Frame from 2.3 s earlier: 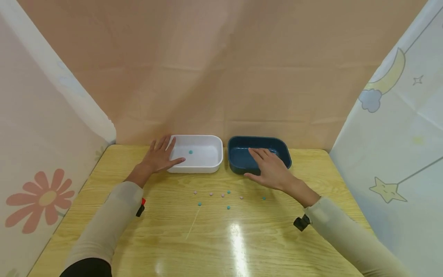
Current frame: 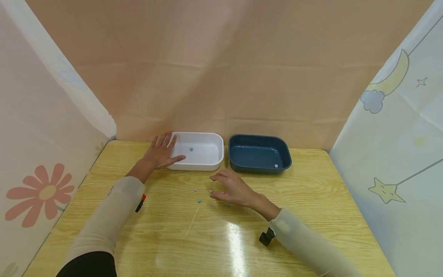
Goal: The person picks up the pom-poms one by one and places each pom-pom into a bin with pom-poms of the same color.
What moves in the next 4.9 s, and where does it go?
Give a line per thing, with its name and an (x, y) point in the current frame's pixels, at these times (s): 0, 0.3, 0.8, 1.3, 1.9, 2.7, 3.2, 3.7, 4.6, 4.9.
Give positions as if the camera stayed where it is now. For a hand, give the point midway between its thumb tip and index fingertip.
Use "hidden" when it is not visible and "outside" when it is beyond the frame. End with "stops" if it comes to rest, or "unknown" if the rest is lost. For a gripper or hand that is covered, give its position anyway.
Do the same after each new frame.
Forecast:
small blue pom-pom: (200, 202) (200, 202) (200, 202) (200, 202) (200, 202) (199, 202) (199, 201) (200, 198) (204, 182) (206, 175)
right hand: (213, 188) (210, 193) (207, 196) (203, 199) (200, 202) (200, 203) (200, 204) (201, 201) (206, 185) (208, 177)

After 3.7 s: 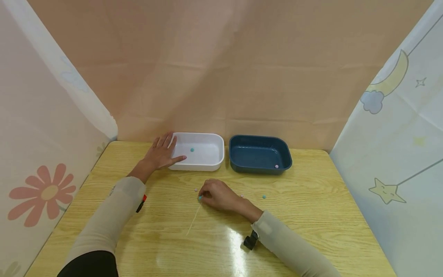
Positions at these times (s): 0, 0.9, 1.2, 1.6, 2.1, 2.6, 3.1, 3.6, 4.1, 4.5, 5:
small blue pom-pom: (201, 198) (205, 183) (206, 175) (209, 167) (210, 159) (212, 153) (214, 148) (215, 145) hidden hidden hidden
right hand: (202, 201) (207, 185) (208, 178) (211, 169) (212, 161) (213, 154) (215, 149) (217, 146) (220, 144) (223, 144) (226, 147)

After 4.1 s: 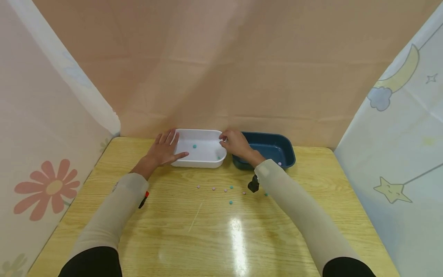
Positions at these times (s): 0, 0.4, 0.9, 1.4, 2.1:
right hand: (222, 141) (226, 141) (229, 144) (231, 148) (236, 160)

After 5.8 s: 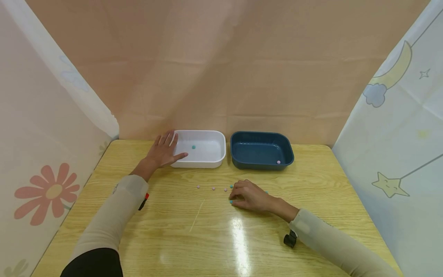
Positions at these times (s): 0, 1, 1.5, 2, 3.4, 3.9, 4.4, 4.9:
small blue pom-pom: (230, 202) (230, 199) (229, 196) (228, 189) (220, 160) (218, 152) (219, 144) (218, 143)
right hand: (234, 206) (233, 204) (232, 198) (230, 193) (222, 164) (219, 154) (221, 146) (220, 144)

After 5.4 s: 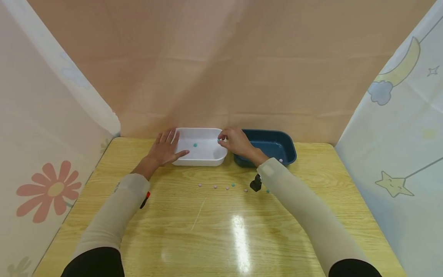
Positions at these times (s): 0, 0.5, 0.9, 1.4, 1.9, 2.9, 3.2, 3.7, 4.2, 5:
right hand: (221, 141) (221, 141) (223, 141) (226, 142) (229, 146) (232, 157) (234, 161) (236, 168) (237, 173) (237, 182)

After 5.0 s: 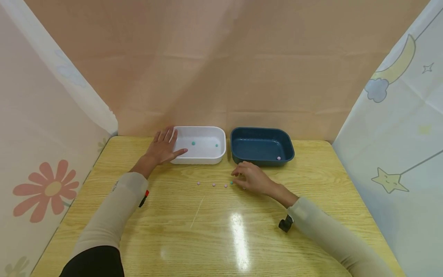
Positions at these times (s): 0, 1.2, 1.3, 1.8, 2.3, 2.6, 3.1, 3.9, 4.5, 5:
small blue pom-pom: (231, 183) (231, 183) (231, 183) (231, 182) (231, 182) (231, 182) (230, 180) (226, 169) (224, 160) (221, 153)
right hand: (236, 180) (234, 184) (234, 185) (234, 185) (234, 185) (233, 184) (232, 182) (228, 173) (226, 164) (223, 155)

